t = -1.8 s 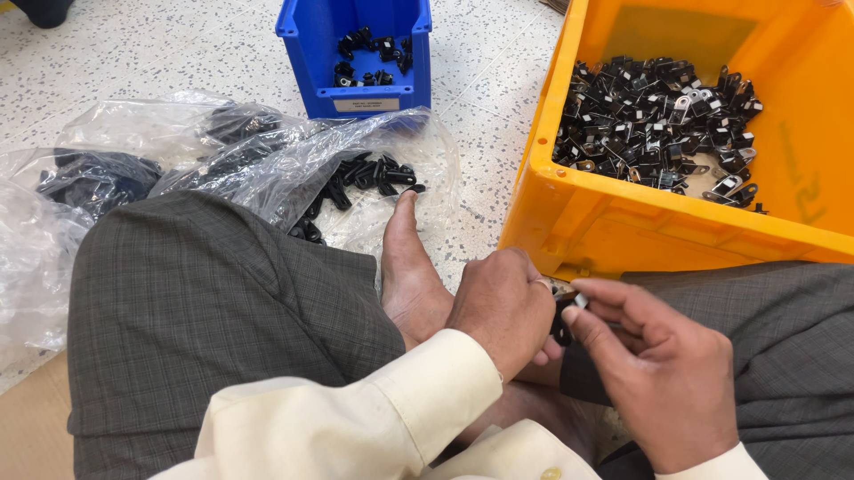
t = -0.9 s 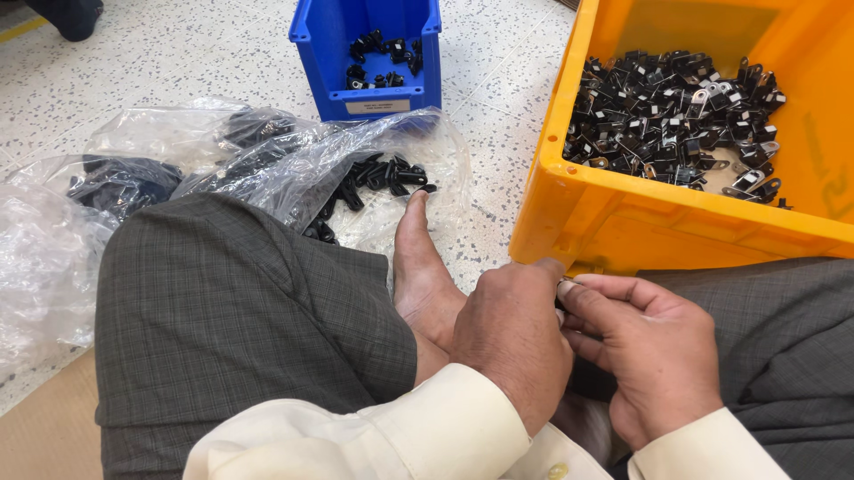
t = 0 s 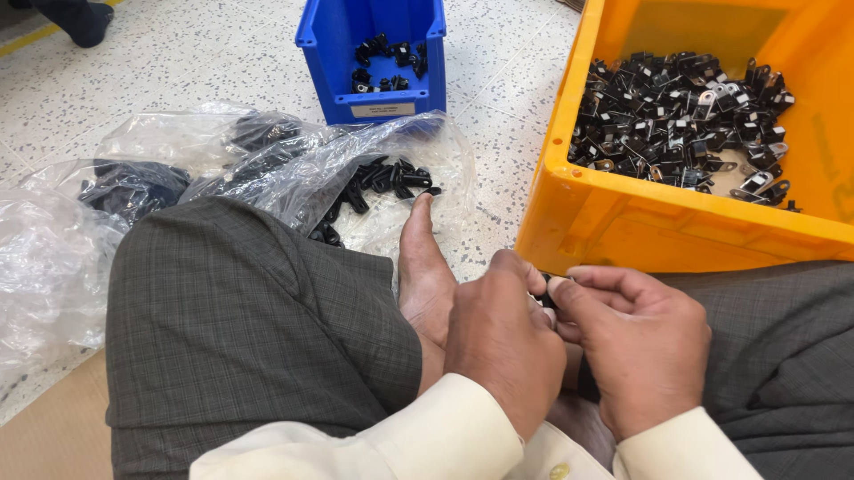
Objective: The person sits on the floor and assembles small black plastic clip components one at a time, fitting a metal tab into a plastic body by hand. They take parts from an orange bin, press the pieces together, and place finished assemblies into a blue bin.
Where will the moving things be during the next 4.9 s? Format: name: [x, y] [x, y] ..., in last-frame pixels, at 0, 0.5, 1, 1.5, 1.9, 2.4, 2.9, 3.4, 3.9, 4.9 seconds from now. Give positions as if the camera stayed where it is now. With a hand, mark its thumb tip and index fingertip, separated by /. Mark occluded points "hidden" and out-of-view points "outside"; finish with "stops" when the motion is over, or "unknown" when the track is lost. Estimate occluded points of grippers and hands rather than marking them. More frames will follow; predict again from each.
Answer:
black clip assembly with metal tab: [547, 289] [550, 284] [545, 295] [539, 273] [528, 264] [551, 280] [544, 280] [535, 275] [541, 287] hidden
left hand: [540, 309]/[530, 287] [556, 313]/[541, 268] [546, 314]/[537, 271] [543, 294]/[531, 255] [541, 289]/[515, 254] [541, 281]/[528, 274] [542, 288]/[526, 268] [537, 284]/[521, 273] [508, 263]/[525, 289] [387, 98]/[379, 103]
right hand: [563, 282]/[571, 274] [581, 291]/[558, 301] [574, 293]/[563, 300] [569, 314]/[558, 304] [561, 299]/[563, 291] [590, 278]/[578, 286] [573, 295]/[566, 293] [557, 294]/[544, 292] [573, 275]/[564, 279] [568, 257]/[558, 245]

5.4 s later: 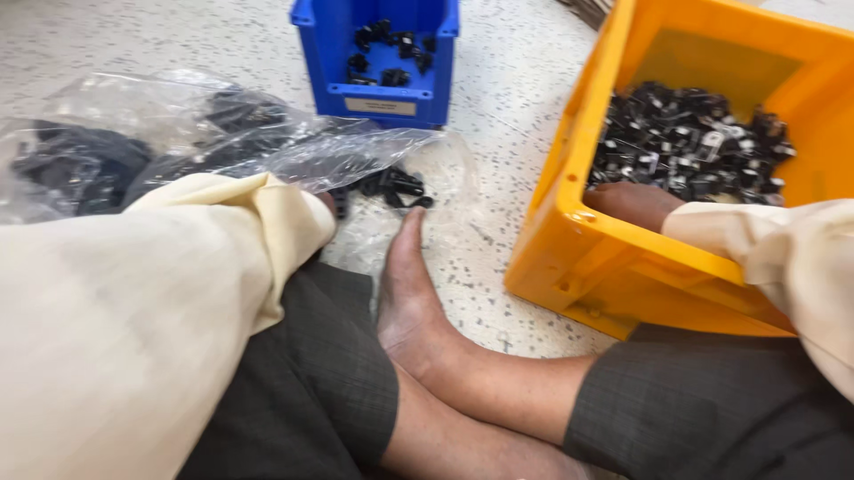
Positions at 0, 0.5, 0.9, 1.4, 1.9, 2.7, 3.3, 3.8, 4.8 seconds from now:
black clip body with metal tab: hidden [722, 138] [619, 286] [580, 335] [563, 347] [527, 378] [543, 343] [533, 341] [528, 356]
black oblong plastic cover: hidden [387, 187] [528, 284] [554, 333] [523, 366] [527, 353] [529, 343] [524, 340] [522, 359]
left hand: [344, 224]/[334, 220] [383, 170]/[379, 179] [513, 279]/[512, 259] [545, 328]/[539, 306] [513, 350]/[511, 337] [503, 341]/[504, 347] [522, 344]/[530, 327] [515, 355]/[509, 326] [523, 384]/[509, 344]
right hand: [592, 227]/[576, 212] [719, 108]/[704, 125] [652, 281]/[637, 258] [579, 359]/[581, 318] [564, 369]/[567, 333] [525, 388]/[534, 348] [545, 355]/[551, 338] [548, 345]/[552, 331] [548, 356]/[542, 363]

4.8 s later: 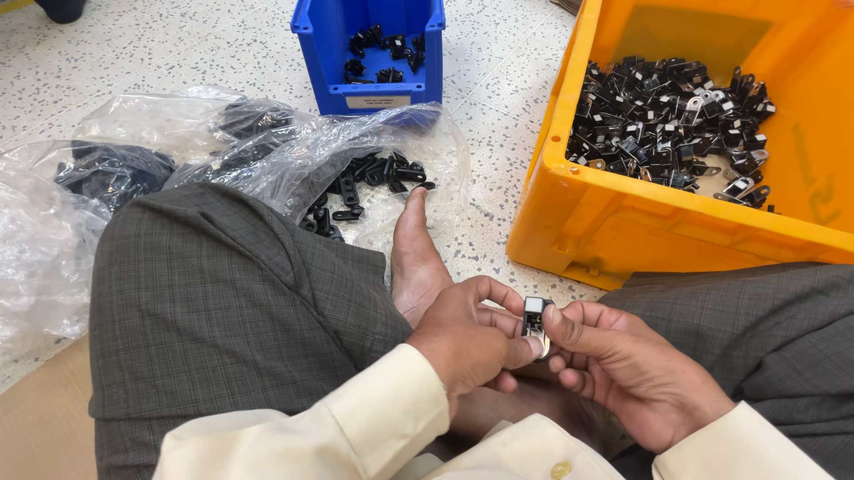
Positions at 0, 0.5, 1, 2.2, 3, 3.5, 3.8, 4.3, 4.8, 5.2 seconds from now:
black clip body with metal tab: [536, 320] [529, 302] [517, 294] [537, 280] [537, 290] [531, 301] [527, 298] [517, 298] [453, 195] hidden
black oblong plastic cover: [531, 324] [529, 295] [517, 290] [533, 282] [534, 292] [527, 303] [524, 302] [514, 303] [449, 195] hidden
left hand: [533, 344]/[518, 311] [518, 327]/[515, 277] [521, 315]/[514, 281] [529, 291]/[525, 286] [525, 301]/[516, 305] [509, 283]/[517, 311] [513, 302]/[517, 305] [498, 297]/[505, 305] [433, 189]/[403, 166] [355, 195]/[350, 172]
right hand: [556, 319]/[551, 327] [553, 322]/[551, 313] [541, 311]/[537, 310] [572, 284]/[556, 295] [550, 303]/[538, 310] [557, 294]/[542, 294] [549, 305]/[545, 300] [544, 298]/[534, 286] [600, 231]/[591, 222] [497, 107]/[464, 122]

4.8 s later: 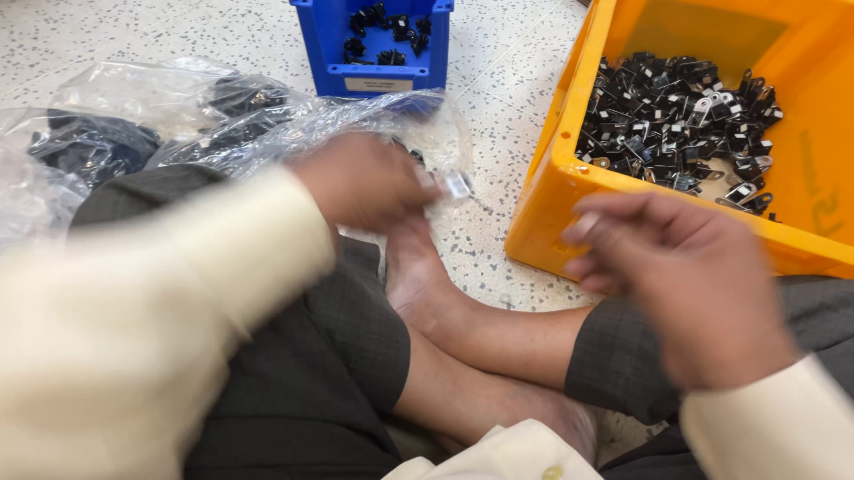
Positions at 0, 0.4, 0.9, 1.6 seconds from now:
left hand: [432, 179]/[402, 154] [350, 181]/[346, 157] [318, 216]/[327, 203] [497, 179]/[498, 180]
right hand: [602, 232]/[593, 222] [506, 98]/[469, 111] [480, 119]/[433, 137] [691, 141]/[672, 166]

